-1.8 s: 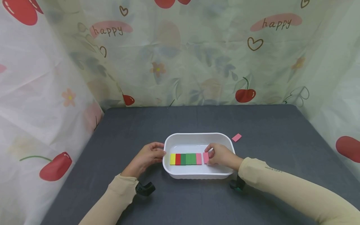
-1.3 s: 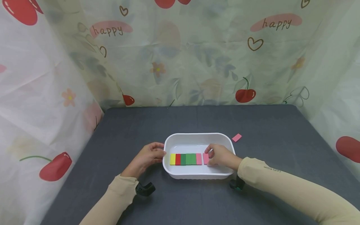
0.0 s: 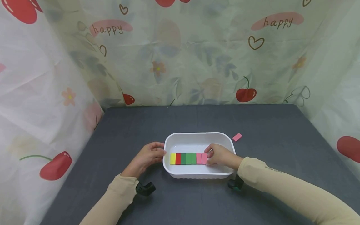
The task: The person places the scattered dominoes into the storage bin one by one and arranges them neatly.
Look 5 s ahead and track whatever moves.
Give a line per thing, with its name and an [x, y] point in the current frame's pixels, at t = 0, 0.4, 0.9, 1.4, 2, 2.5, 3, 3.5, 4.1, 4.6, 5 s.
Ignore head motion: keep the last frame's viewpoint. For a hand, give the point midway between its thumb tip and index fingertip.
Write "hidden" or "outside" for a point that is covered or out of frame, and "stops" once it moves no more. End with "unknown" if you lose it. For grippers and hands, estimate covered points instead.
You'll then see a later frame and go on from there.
pink domino: [237, 137] [237, 137] [237, 137] [237, 137] [237, 137] [236, 137] [236, 138] [235, 139] [235, 136] [230, 126] [220, 135]
right hand: [205, 157] [204, 156] [210, 134] [233, 122] [234, 135] [235, 136] [236, 140] [235, 139] [232, 136] [227, 126] [218, 136]

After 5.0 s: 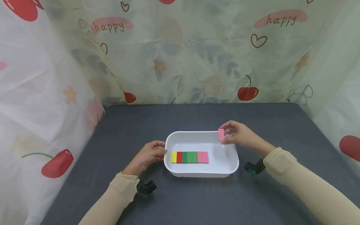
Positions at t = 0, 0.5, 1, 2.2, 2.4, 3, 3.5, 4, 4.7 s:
pink domino: [221, 134] [212, 150] [212, 155] stops
right hand: [219, 135] [211, 149] [211, 154] stops

